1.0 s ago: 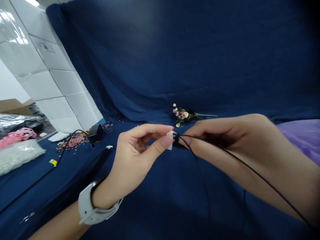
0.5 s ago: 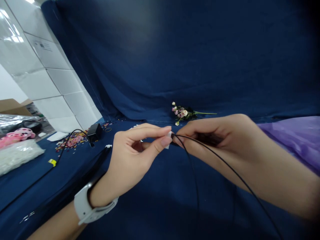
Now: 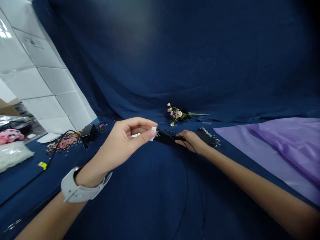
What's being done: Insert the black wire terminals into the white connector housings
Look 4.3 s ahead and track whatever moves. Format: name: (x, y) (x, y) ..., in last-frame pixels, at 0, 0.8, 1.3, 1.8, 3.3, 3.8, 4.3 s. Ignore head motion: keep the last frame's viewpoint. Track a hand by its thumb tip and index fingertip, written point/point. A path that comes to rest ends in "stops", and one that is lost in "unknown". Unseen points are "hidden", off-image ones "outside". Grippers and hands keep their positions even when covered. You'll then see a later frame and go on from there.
white connector housing: (153, 133) (148, 129) (146, 127) (155, 120) (155, 126) (157, 129) (149, 125)
black wire with metal terminals: (197, 172) (190, 161) (187, 155) (220, 142) (208, 153) (210, 151) (191, 145)
black wire with metal terminals: (186, 175) (179, 168) (179, 161) (203, 152) (190, 162) (189, 155) (186, 155)
black wire with metal terminals: hidden hidden (175, 123) (213, 141) (204, 152) (210, 154) (192, 152)
left hand: (158, 131)/(158, 125) (153, 126)/(154, 122) (151, 122)/(151, 119) (159, 112)/(160, 108) (158, 120)/(157, 116) (162, 125)/(160, 119) (154, 122)/(152, 117)
right hand: (173, 136)/(174, 135) (162, 134)/(164, 134) (165, 122)/(166, 123) (169, 133)/(177, 139) (168, 134)/(184, 153) (164, 135)/(172, 147) (172, 130)/(172, 133)

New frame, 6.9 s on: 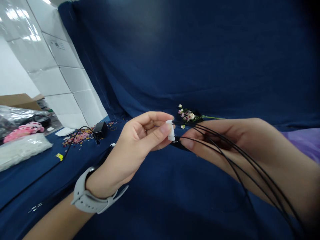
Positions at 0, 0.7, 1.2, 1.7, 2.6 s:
black wire with metal terminals: (242, 152) (247, 158) (247, 157) (237, 159) (217, 161)
black wire with metal terminals: (230, 164) (232, 171) (233, 171) (223, 170) hidden
black wire with metal terminals: (242, 157) (247, 161) (246, 160) hidden hidden
black wire with metal terminals: (234, 163) (239, 156) (237, 161) (235, 166) hidden
right hand: (179, 143)/(180, 143) (183, 147)/(199, 157) unknown

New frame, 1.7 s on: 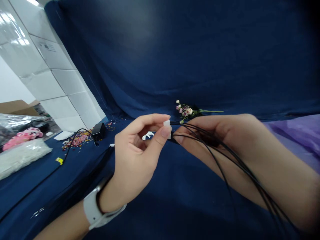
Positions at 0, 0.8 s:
black wire with metal terminals: (233, 153) (215, 155)

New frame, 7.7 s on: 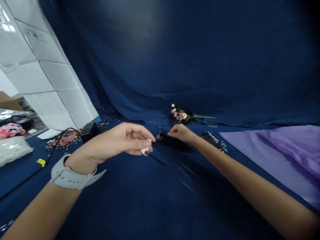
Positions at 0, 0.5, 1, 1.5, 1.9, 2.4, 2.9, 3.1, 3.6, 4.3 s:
white connector housing: (146, 147) (151, 151) (151, 141) (148, 137) (151, 141) (155, 142) (156, 144) (157, 142) (149, 134) (150, 136)
black wire with metal terminals: hidden (176, 138) (201, 94) (179, 116) (190, 118) (188, 122) (182, 127) (189, 125) (201, 125) (195, 125)
left hand: (156, 143)/(157, 143) (161, 145)/(159, 145) (161, 137)/(160, 135) (158, 129)/(158, 125) (162, 133)/(162, 130) (168, 145)/(159, 132) (169, 145)/(162, 135) (170, 143)/(164, 131) (160, 130)/(159, 121) (160, 129)/(161, 122)
right hand: (166, 134)/(168, 134) (166, 135)/(167, 135) (192, 94)/(191, 97) (193, 123)/(171, 124) (165, 133)/(168, 141) (169, 131)/(173, 147) (168, 133)/(184, 153) (166, 130)/(175, 145) (172, 126)/(164, 130) (174, 126)/(176, 142)

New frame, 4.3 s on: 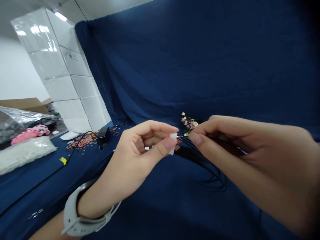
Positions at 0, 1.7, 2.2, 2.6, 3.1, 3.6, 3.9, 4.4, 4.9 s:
white connector housing: (173, 143) (166, 136) (168, 139) (167, 139) (167, 137) (167, 139) (171, 142) (168, 141) (171, 144)
black wire with metal terminals: (213, 137) (204, 149) (211, 155) (209, 152) (210, 150) (207, 149) (225, 162) (225, 162) (228, 166)
black wire with metal terminals: hidden hidden hidden (202, 120) (201, 121) (196, 129) (203, 125) (208, 137) (210, 139)
left hand: (182, 138)/(183, 133) (174, 130)/(172, 127) (177, 132)/(176, 130) (176, 132)/(174, 130) (175, 131)/(172, 129) (176, 133)/(174, 130) (180, 137)/(176, 133) (176, 133)/(174, 131) (179, 136)/(177, 134)
right hand: (193, 136)/(195, 150) (185, 126)/(184, 129) unknown

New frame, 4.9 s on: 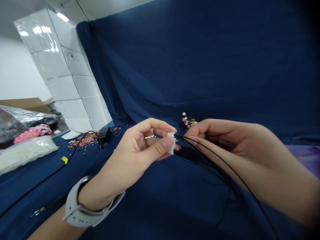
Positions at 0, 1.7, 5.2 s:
white connector housing: (171, 143) (178, 143) hidden
black wire with metal terminals: (210, 139) (231, 146) hidden
left hand: (179, 135)/(178, 133) (188, 141)/(181, 135) unknown
right hand: (188, 132)/(186, 145) (201, 133)/(200, 150) (268, 93)/(259, 96)

